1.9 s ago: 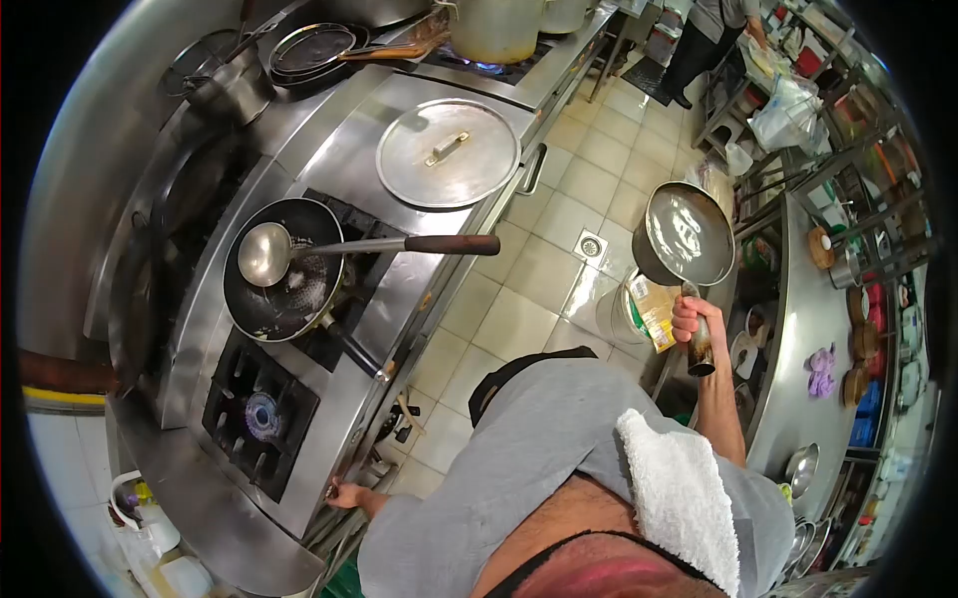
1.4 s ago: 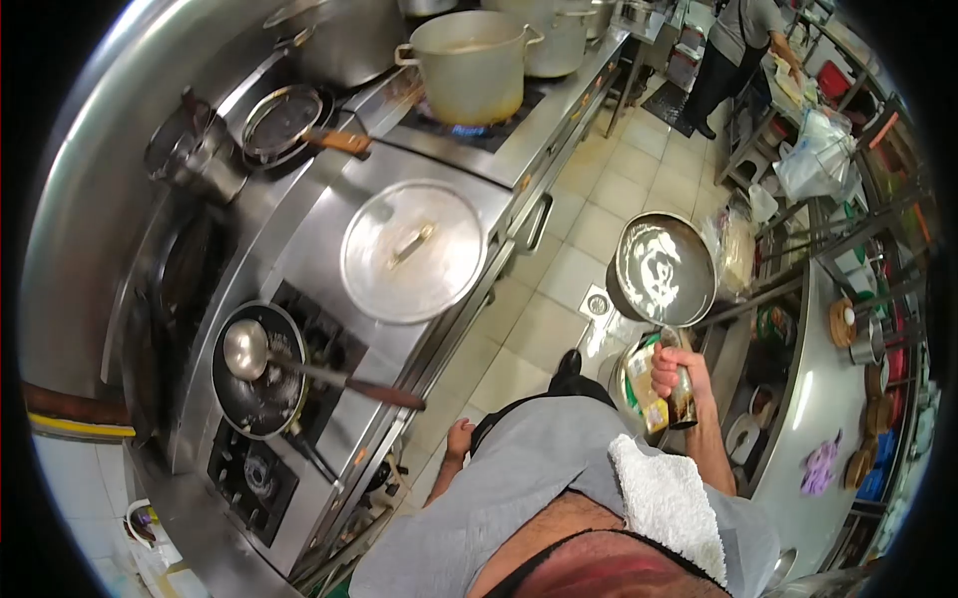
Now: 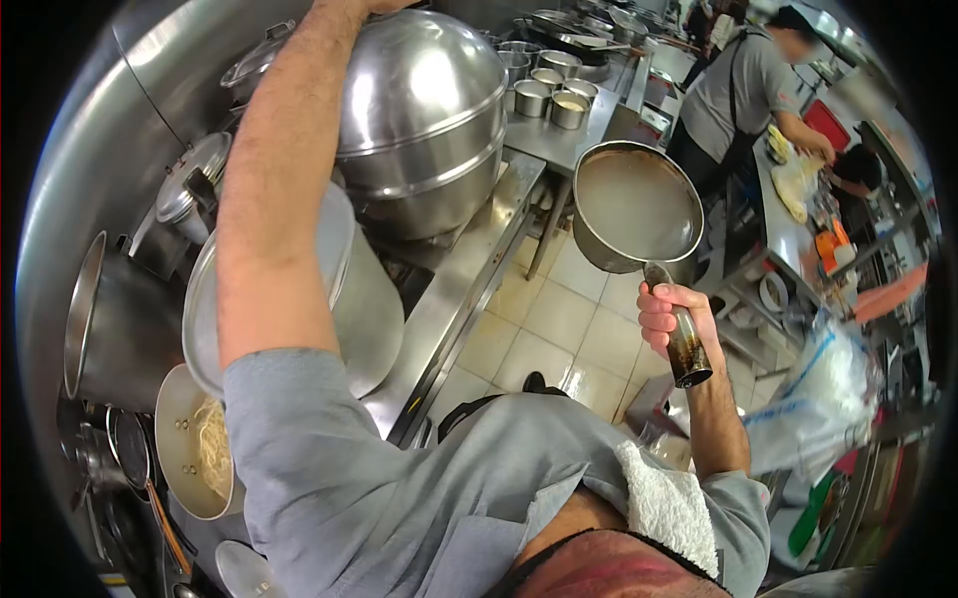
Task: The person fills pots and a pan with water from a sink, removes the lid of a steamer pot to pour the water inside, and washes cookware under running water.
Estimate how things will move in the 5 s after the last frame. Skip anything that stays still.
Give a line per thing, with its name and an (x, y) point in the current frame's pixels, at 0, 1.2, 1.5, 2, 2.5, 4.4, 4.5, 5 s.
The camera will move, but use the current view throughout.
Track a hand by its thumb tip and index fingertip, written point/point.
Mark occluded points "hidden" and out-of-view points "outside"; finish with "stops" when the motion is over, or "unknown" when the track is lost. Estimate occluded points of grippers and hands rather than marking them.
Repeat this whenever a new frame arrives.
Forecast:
steel saucepan with long handle: hidden (541, 26) (525, 21) (520, 24) (517, 23) (600, 214) (587, 242) (475, 477)
large domed steamer lid: hidden (374, 71) (376, 75) (377, 79) (379, 79) (425, 77) (439, 74) (314, 257)

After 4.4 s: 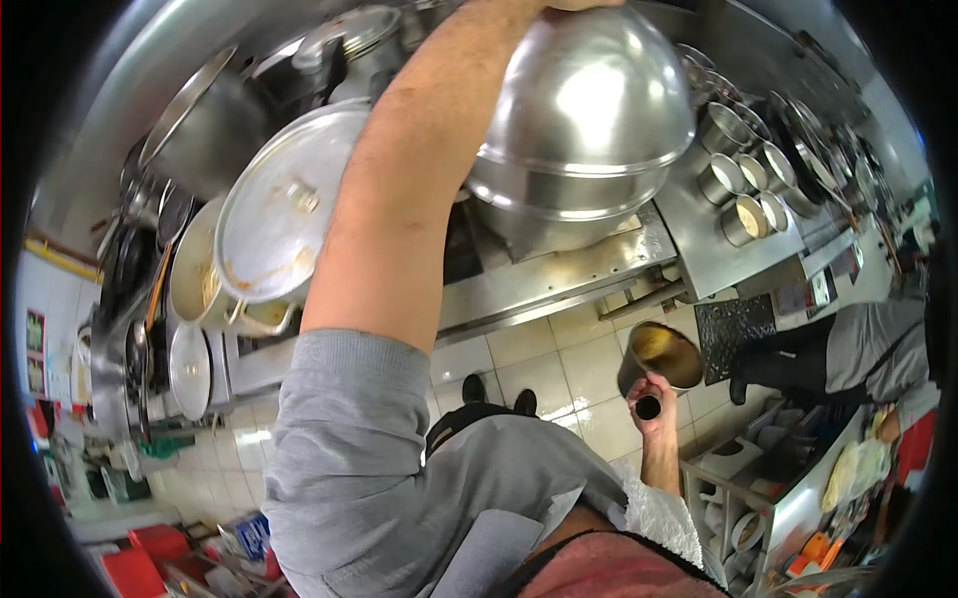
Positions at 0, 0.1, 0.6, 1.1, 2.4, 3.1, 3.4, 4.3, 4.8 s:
steel saucepan with long handle: (660, 360) (625, 371) (382, 439) (183, 512) (93, 453) (75, 407) (75, 402) (90, 385) (115, 404)
large domed steamer lid: (587, 90) (585, 101) (440, 136) stops
left hand: outside (624, 32)/outside (277, 490)/(268, 464) (208, 516)/(217, 511) (105, 472)/(107, 469) (88, 436)/(91, 433) (125, 410)/(128, 412) (126, 401)/(126, 403) (115, 408)/(115, 409)
right hand: (652, 372)/(652, 377) (622, 380)/(623, 382) (389, 449)/(393, 449) (208, 522)/(212, 516) (110, 457)/(111, 455) (82, 432)/(83, 425) (86, 428)/(87, 421) (96, 414)/(98, 409) (117, 426)/(121, 422)

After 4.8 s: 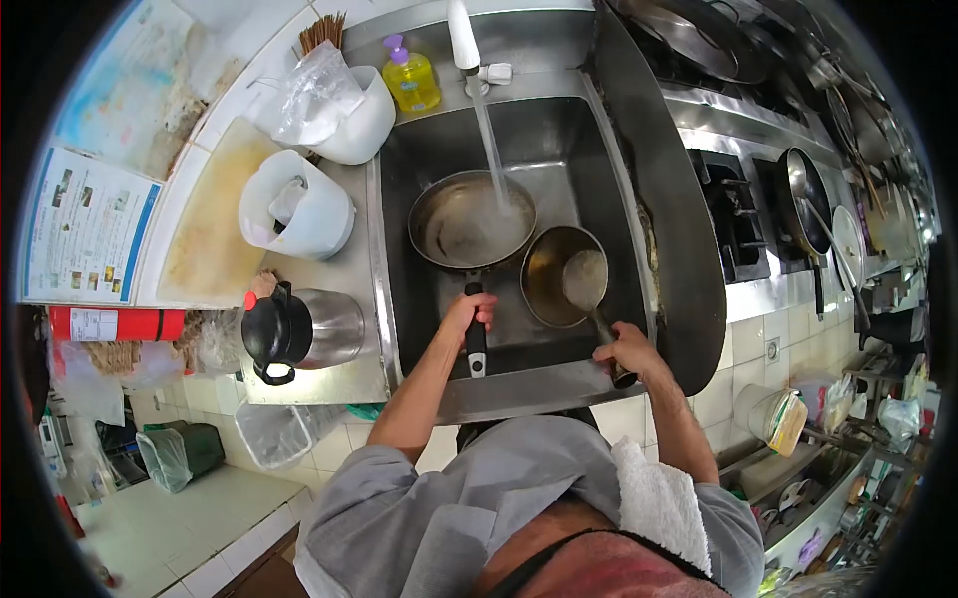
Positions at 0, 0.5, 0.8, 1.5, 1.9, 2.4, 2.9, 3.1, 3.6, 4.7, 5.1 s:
steel saucepan with long handle: (566, 278) (549, 241) (549, 247) (550, 265) (550, 265) hidden hidden hidden hidden hidden hidden
worn frying pan with black handle: (472, 221) (480, 217) (490, 264) (745, 481) (855, 460) (918, 371) hidden hidden hidden hidden hidden
left hand: (491, 297)/(484, 301) (481, 341)/(465, 341) (479, 407)/(464, 403) outside (792, 571)/(795, 565) (903, 407)/(901, 409) unknown
right hand: (599, 353)/(606, 336) (543, 294)/(546, 292) (522, 277)/(524, 267) (701, 518)/(701, 498) (758, 527)/(758, 513) (809, 470)/(806, 465) (824, 447)/(822, 445) (863, 407)/(862, 405) (931, 292)/(930, 289) unknown

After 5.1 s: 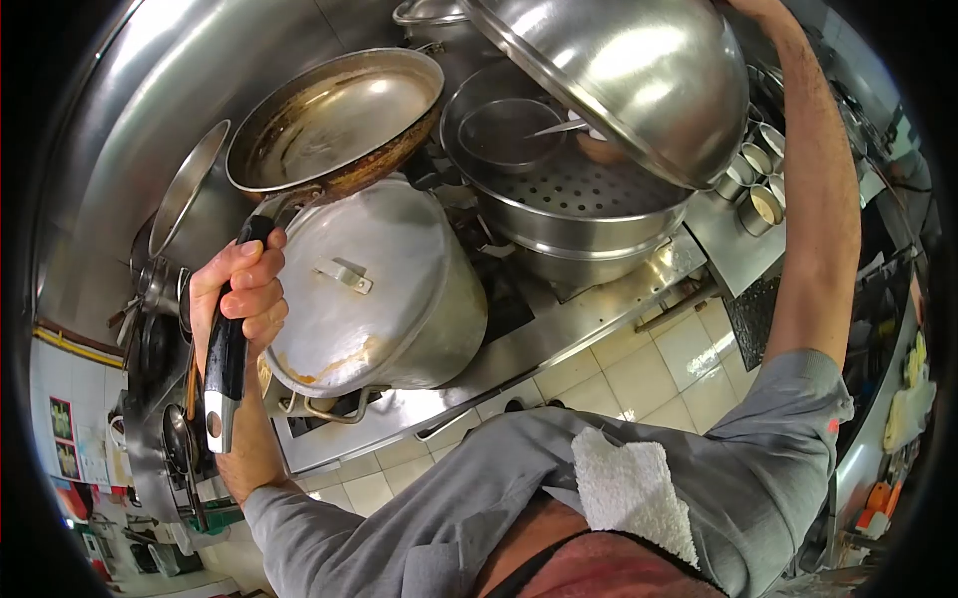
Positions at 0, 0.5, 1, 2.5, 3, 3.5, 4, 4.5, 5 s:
worn frying pan with black handle: (337, 126) (461, 87) hidden (567, 78) (342, 82) (171, 200) (179, 252) (182, 369) (192, 457)
large domed steamer lid: (621, 78) (699, 108) hidden (745, 113) (636, 91) (582, 92) (616, 98) (580, 123) (574, 123)
left hand: (247, 238)/(274, 236) (338, 178)/(371, 188) unknown

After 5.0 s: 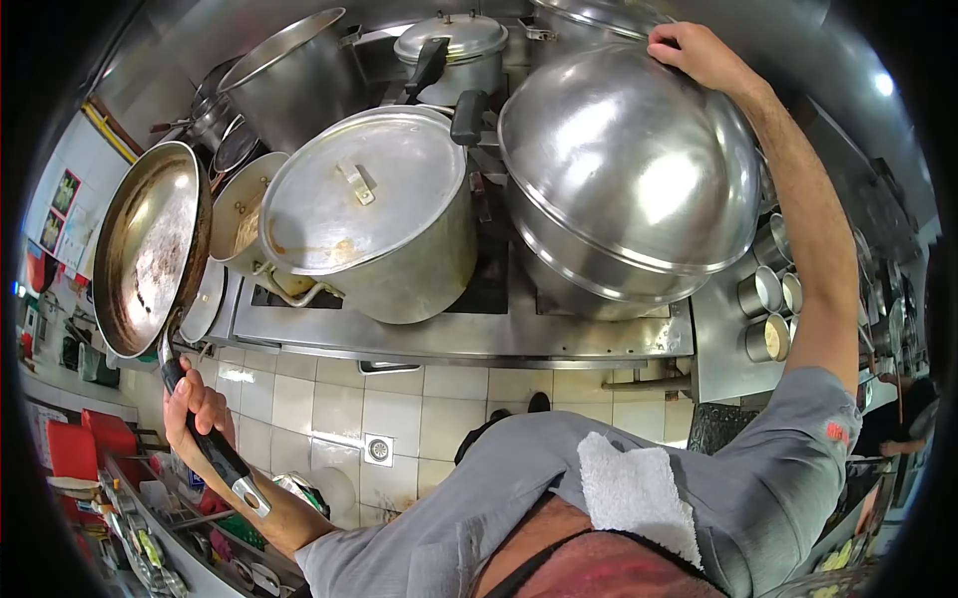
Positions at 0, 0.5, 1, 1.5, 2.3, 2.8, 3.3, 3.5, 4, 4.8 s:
worn frying pan with black handle: (153, 251) (141, 262) (155, 253) (153, 250) (161, 301) (236, 441) (299, 587) outside outside outside
large domed steamer lid: (629, 155) (628, 158) (633, 157) (541, 135) stops
shiny shallow steel pot lid: (599, 15) (599, 15) (599, 15) (599, 15) (569, 23) (592, 29) (440, 44) (261, 113) (362, 561) outside
left hand: (177, 381)/(182, 356) (174, 384)/(177, 360) (183, 385)/(188, 357) (184, 386)/(189, 359) (222, 445)/(235, 428) (290, 483)/(289, 484) (373, 583)/(368, 581) (421, 597)/(418, 597) outside (594, 577)/(601, 572)
right hand: (654, 48)/(658, 47) (652, 49)/(657, 48) (655, 48)/(660, 45) (680, 3)/(677, 3) (580, 2)/outside (611, 3)/outside outside (203, 202)/(201, 188) (337, 565)/(325, 568) outside

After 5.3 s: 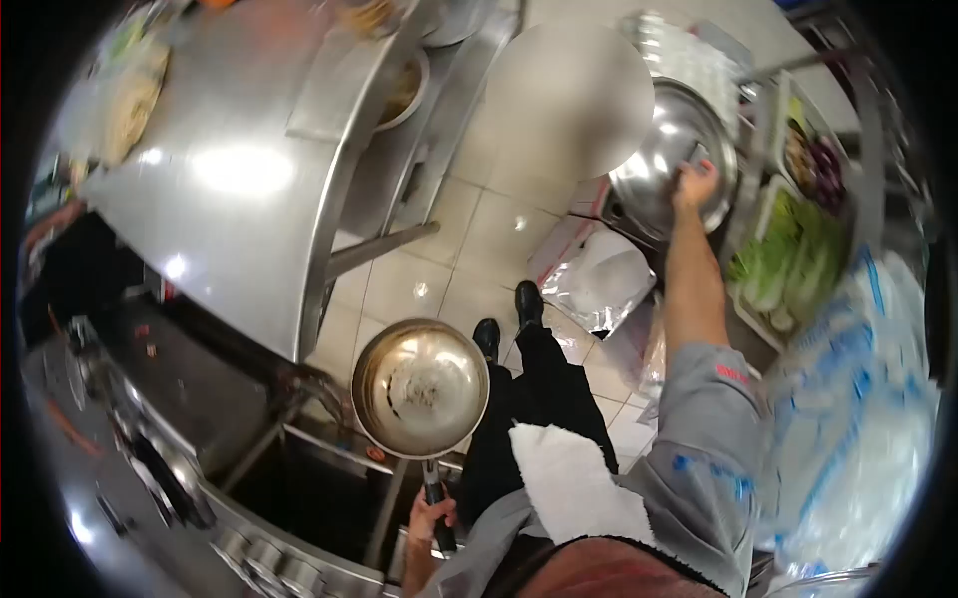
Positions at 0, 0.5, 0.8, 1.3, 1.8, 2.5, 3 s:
worn frying pan with black handle: (421, 389) (426, 382) (442, 412) (549, 534) (709, 573) (810, 548) (844, 512)
shiny shallow steel pot lid: (671, 161) (674, 179) (703, 252) hidden hidden hidden hidden
left hand: (454, 505)/(443, 495) (449, 501)/(438, 491) (430, 523)/(421, 513) (451, 576)/(453, 563) (658, 597)/(661, 588) (798, 548)/(797, 548) (838, 510)/(837, 510)
right hand: (680, 162)/(700, 158) (677, 191)/(708, 185) (633, 318)/(657, 310) (625, 532)/(636, 519) (691, 591)/(693, 583) (767, 556)/(765, 551) (815, 526)/(813, 522)

